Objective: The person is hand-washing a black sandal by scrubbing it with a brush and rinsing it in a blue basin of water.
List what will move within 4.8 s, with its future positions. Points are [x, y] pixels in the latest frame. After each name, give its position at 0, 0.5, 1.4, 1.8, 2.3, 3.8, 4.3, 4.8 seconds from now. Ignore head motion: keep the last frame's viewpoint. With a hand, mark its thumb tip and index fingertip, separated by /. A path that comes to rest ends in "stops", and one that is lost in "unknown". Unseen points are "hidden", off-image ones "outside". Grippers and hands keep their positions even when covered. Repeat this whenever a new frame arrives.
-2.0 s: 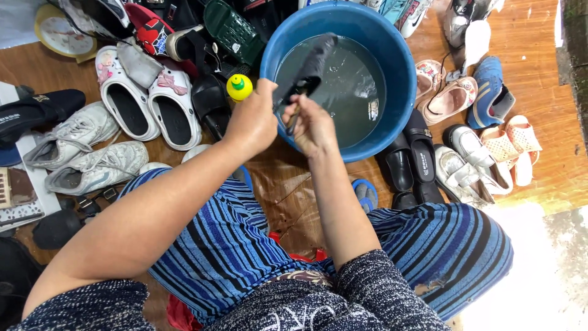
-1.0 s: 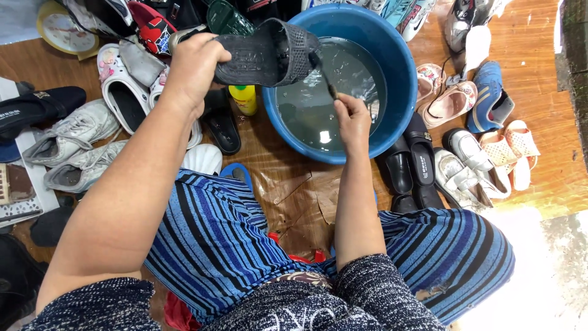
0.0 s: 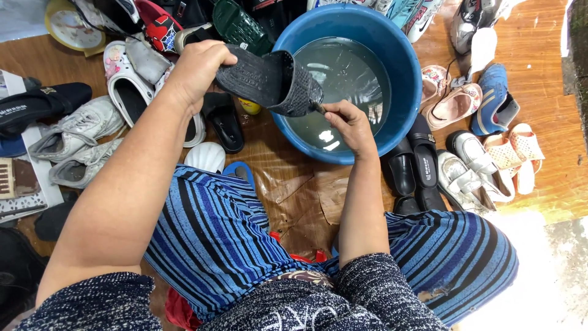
black slide sandal: [266, 79] [269, 78] [276, 76] [279, 71] [278, 73] [269, 76] [283, 65] [284, 70]
dark toothbrush-style scrub brush: [320, 108] [346, 117] [308, 93] [326, 93] [325, 85] [341, 123] [328, 83] [329, 84]
left hand: [227, 56]/[235, 61] [243, 69]/[248, 60] [256, 85]/[265, 68] [256, 84]/[265, 62] [257, 82]/[264, 60] [248, 60]/[253, 64] [261, 67]/[263, 56] [261, 68]/[263, 59]
right hand: [325, 116]/[323, 109] [356, 129]/[354, 128] [319, 113]/[316, 103] [337, 111]/[333, 103] [335, 110]/[332, 102] [344, 136]/[341, 127] [328, 110]/[330, 98] [328, 111]/[330, 101]

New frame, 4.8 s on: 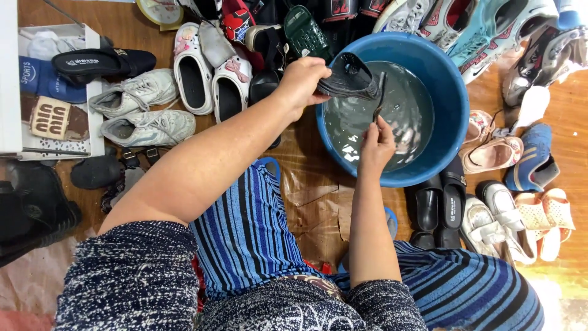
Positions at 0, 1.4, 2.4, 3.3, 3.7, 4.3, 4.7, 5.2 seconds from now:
black slide sandal: [345, 79] [351, 72] [343, 70] [342, 60] [342, 62] [347, 73] [354, 79] [362, 77]
dark toothbrush-style scrub brush: [379, 101] [347, 104] [343, 104] [348, 102] [377, 105] [383, 103] [389, 97] [384, 96]
left hand: [326, 72]/[327, 64] [322, 67]/[328, 64] [331, 60]/[318, 56] [328, 62]/[320, 51] [317, 69]/[320, 50] [317, 71]/[329, 48] [323, 82]/[346, 59] [332, 77]/[357, 65]
right hand: [372, 126]/[376, 117] [334, 126]/[345, 113] [339, 124]/[345, 111] [351, 125]/[355, 108] [369, 128]/[377, 116] [376, 123]/[381, 110] [382, 125]/[389, 112] [385, 125]/[387, 111]

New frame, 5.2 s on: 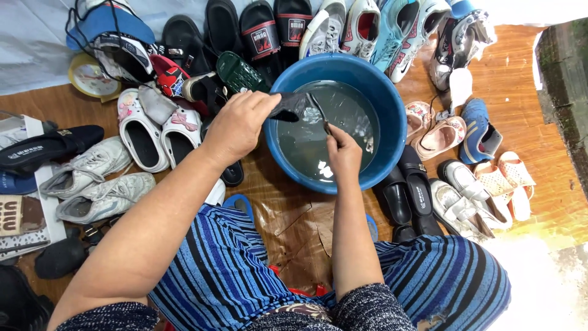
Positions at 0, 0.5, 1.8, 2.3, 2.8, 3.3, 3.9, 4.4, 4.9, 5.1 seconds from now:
black slide sandal: [288, 106] [285, 118] [307, 128] [303, 118] [293, 117] [302, 89] [296, 89] [302, 82] [310, 104] [319, 116]
dark toothbrush-style scrub brush: [321, 114] [332, 135] [336, 120] [356, 103] [343, 138] [302, 135] [279, 147] [272, 148] [302, 137] [314, 138]
left hand: [261, 112]/[281, 97] [264, 115]/[282, 99] [304, 104]/[304, 101] [303, 92]/[302, 89] [287, 104]/[281, 102] [288, 91]/[277, 84] [287, 97]/[270, 90] [292, 98]/[275, 89] [288, 127]/[279, 114] [295, 141]/[289, 127]
right hand: [329, 139]/[327, 127] [342, 148]/[335, 141] [349, 150]/[345, 133] [357, 121]/[362, 114] [352, 154]/[353, 146] [303, 148]/[305, 125] [279, 157]/[287, 129] [269, 159]/[279, 139] [305, 137]/[309, 128] [319, 134]/[322, 130]

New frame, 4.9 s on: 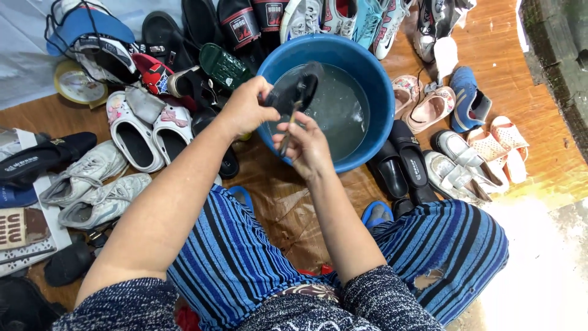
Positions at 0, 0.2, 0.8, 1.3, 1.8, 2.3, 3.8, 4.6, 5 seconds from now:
black slide sandal: [294, 90] [304, 101] [290, 84] [298, 87] [301, 95] [281, 86] [265, 83] [261, 90] [274, 103]
dark toothbrush-style scrub brush: [291, 124] [303, 124] [279, 130] [289, 126] [293, 127] [284, 121] [315, 119] [330, 113] [308, 109]
left hand: [276, 116]/[266, 103] [284, 128]/[276, 115] [273, 109]/[264, 98] [277, 116]/[269, 103] [277, 119]/[271, 107] [264, 96]/[253, 89] [225, 59]/[228, 61] [243, 79]/[236, 72] [259, 98]/[257, 88]
right hand: [293, 123]/[297, 114] [308, 119]/[310, 115] [281, 132]/[286, 123] [294, 125]/[295, 119] [298, 123]/[297, 120] [286, 132]/[285, 122] [328, 136]/[322, 123] [344, 132]/[341, 124] [328, 130]/[323, 118]

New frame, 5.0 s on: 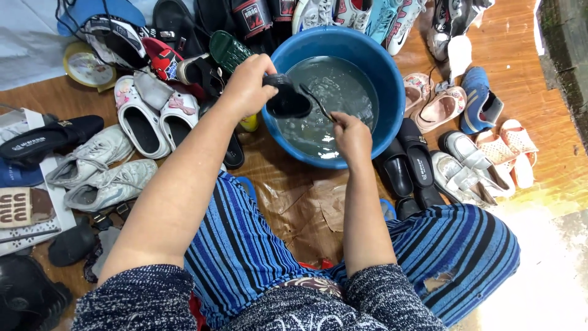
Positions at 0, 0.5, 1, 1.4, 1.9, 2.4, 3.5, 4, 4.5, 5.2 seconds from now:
black slide sandal: [286, 97] [285, 96] [285, 94] [298, 116] [311, 112] [305, 113] [298, 91] [300, 80] [299, 88] [290, 74]
dark toothbrush-style scrub brush: [320, 105] [311, 96] [315, 100] [317, 87] [327, 85] [320, 86] [332, 99] [330, 114] [342, 109] [331, 96]
left hand: [271, 91]/[271, 81] [277, 87]/[272, 81] [280, 87]/[275, 80] [293, 109]/[300, 101] [319, 109]/[304, 94] [316, 106]/[310, 93] [287, 90]/[290, 80] [277, 81]/[280, 71] [274, 99]/[272, 86] [272, 86]/[270, 75]
right hand: [338, 127]/[333, 115] [326, 124]/[322, 110] [329, 122]/[326, 107] [312, 121]/[318, 106] [316, 111]/[322, 105] [319, 117]/[315, 109] [344, 121]/[342, 115] [340, 132]/[335, 128] [350, 127]/[345, 121] [338, 120]/[340, 108]

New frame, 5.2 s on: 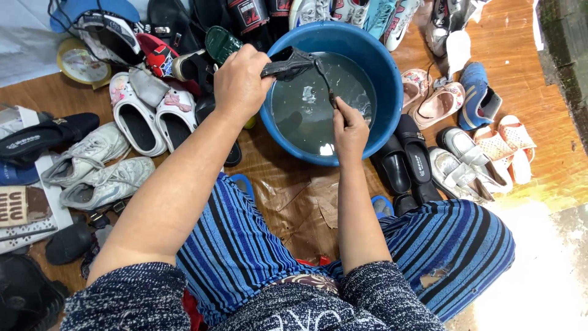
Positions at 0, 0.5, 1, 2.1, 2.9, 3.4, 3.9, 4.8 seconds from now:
black slide sandal: [288, 65] [287, 72] [276, 82] [277, 78] [278, 78] [272, 63] stops
dark toothbrush-style scrub brush: [329, 88] [334, 94] [336, 106] [291, 93] [306, 100] [291, 95] [302, 101] [303, 92]
left hand: [269, 78]/[267, 66] [266, 79]/[260, 76] [260, 74]/[253, 77] [255, 59]/[255, 77] [257, 62]/[255, 78] [251, 56]/[251, 64] [251, 56]/[252, 65] [248, 50]/[251, 61]
right hand: [336, 113]/[338, 101] [343, 117]/[343, 108] [348, 127]/[345, 116] [307, 123]/[302, 105] [314, 119]/[312, 102] [306, 125]/[301, 107] [310, 123]/[308, 106] [314, 122]/[311, 106]

